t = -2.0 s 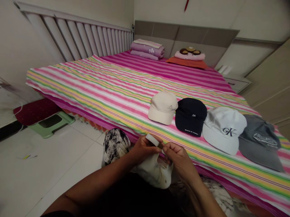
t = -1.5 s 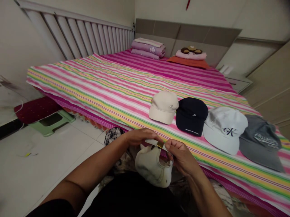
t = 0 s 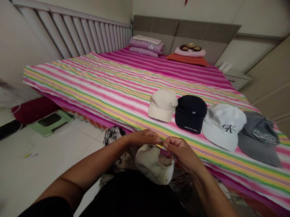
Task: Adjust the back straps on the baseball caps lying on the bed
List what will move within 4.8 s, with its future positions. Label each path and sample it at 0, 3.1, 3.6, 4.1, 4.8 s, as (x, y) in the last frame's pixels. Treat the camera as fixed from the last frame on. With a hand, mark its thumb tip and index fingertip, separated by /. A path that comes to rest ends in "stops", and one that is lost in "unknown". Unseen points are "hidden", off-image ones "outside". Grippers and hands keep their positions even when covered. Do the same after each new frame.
white cap with small pony logo: (154, 164) hidden (153, 140) (137, 128) (137, 98)

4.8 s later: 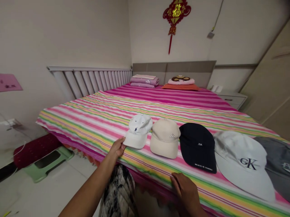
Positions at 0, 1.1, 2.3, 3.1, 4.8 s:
left hand: (126, 138)/(127, 134) (136, 144)/(135, 142) (134, 154)/(135, 152) (138, 146)/(139, 147) (146, 157)/(146, 158)
right hand: (173, 177)/(171, 175) (168, 154)/(170, 154) (208, 176)/(208, 176) (207, 166)/(206, 171) (235, 198)/(237, 202)

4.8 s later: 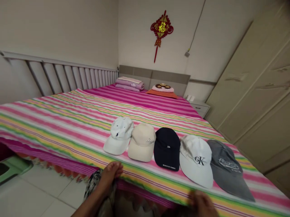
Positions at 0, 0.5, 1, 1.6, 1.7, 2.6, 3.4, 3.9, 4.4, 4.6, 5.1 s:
white cap with small pony logo: (119, 135) (119, 135) (119, 135) (119, 135) (119, 135) (116, 140) (120, 143) (120, 139) (120, 139) (120, 140) (137, 151)
white cap with CK logo: (196, 160) (196, 160) (196, 160) (196, 160) (196, 160) (196, 160) (196, 160) (196, 160) (167, 150) (162, 149) (162, 149)
gray cap with white lettering: (228, 167) (228, 167) (228, 167) (228, 167) (228, 167) (228, 167) (221, 160) (202, 159) (188, 149) (184, 154) (184, 154)
left hand: (122, 163)/(121, 165) (130, 164)/(129, 149) (134, 159)/(136, 140) (117, 158)/(114, 161) (113, 157)/(113, 157) (112, 165)/(113, 153) (116, 168)/(118, 157) (119, 159)/(119, 152) (118, 160)/(118, 151) (117, 161)/(119, 150) (114, 175)/(125, 163)
right hand: (190, 192)/(192, 195) (178, 181)/(194, 168) (179, 176)/(181, 166) (148, 190)/(147, 197) (146, 193)/(148, 203) (139, 194)/(144, 199) (215, 152)/(226, 154) (198, 142)/(197, 146) (171, 138)/(173, 139) (178, 138)/(177, 136) (151, 143)/(147, 141)

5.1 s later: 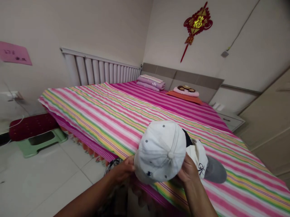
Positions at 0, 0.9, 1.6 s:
white cap with small pony logo: (160, 152) (153, 204) (151, 205)
left hand: (136, 168)/(145, 160) (143, 173)/(161, 171) (156, 169)/(157, 170)
right hand: (178, 149)/(172, 145) (163, 167)/(161, 166) (162, 164)/(164, 175)

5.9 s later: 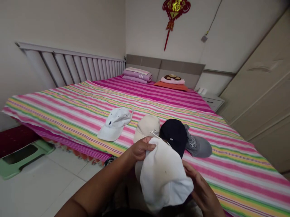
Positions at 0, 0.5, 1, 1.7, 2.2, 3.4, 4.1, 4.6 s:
beige baseball cap: (147, 128) (147, 128) (147, 128) (147, 128) (147, 128) (145, 131) (138, 160) (138, 179)
white cap with CK logo: (164, 175) (157, 186) (153, 184) (142, 177) (126, 160) (115, 125) (105, 138) (105, 138)
left hand: (155, 147)/(161, 147) (159, 158)/(159, 157) (149, 149)/(151, 152) (121, 144)/(127, 145) (111, 158)/(115, 152) (105, 120)/(105, 119) (127, 135)/(133, 133) (141, 152)/(143, 149)
right hand: (193, 174)/(179, 161) (169, 160)/(169, 166) (178, 151)/(181, 160) (159, 154)/(157, 148) (145, 141)/(143, 141) (146, 143)/(148, 143) (156, 166)/(155, 161) (150, 149)/(154, 161)

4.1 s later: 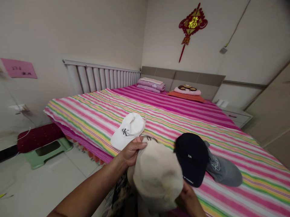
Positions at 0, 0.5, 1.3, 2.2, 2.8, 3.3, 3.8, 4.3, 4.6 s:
beige baseball cap: (156, 175) (160, 198) (151, 194) (135, 142) (132, 127) stops
black baseball cap: (192, 158) (192, 158) (192, 158) (192, 158) (189, 157) (186, 153) (181, 168) (170, 197) (170, 200)
left hand: (148, 146)/(152, 144) (162, 167)/(162, 163) (149, 154)/(147, 158) (126, 125)/(130, 125) (132, 138)/(134, 126) (153, 154)/(155, 149) unknown
right hand: (173, 184)/(171, 179) (171, 165)/(174, 179) (183, 156)/(178, 160) (162, 134)/(160, 130) (183, 177)/(181, 185) (188, 172)/(192, 175) (181, 188)/(172, 181) (178, 167)/(178, 175) (177, 164)/(179, 178)

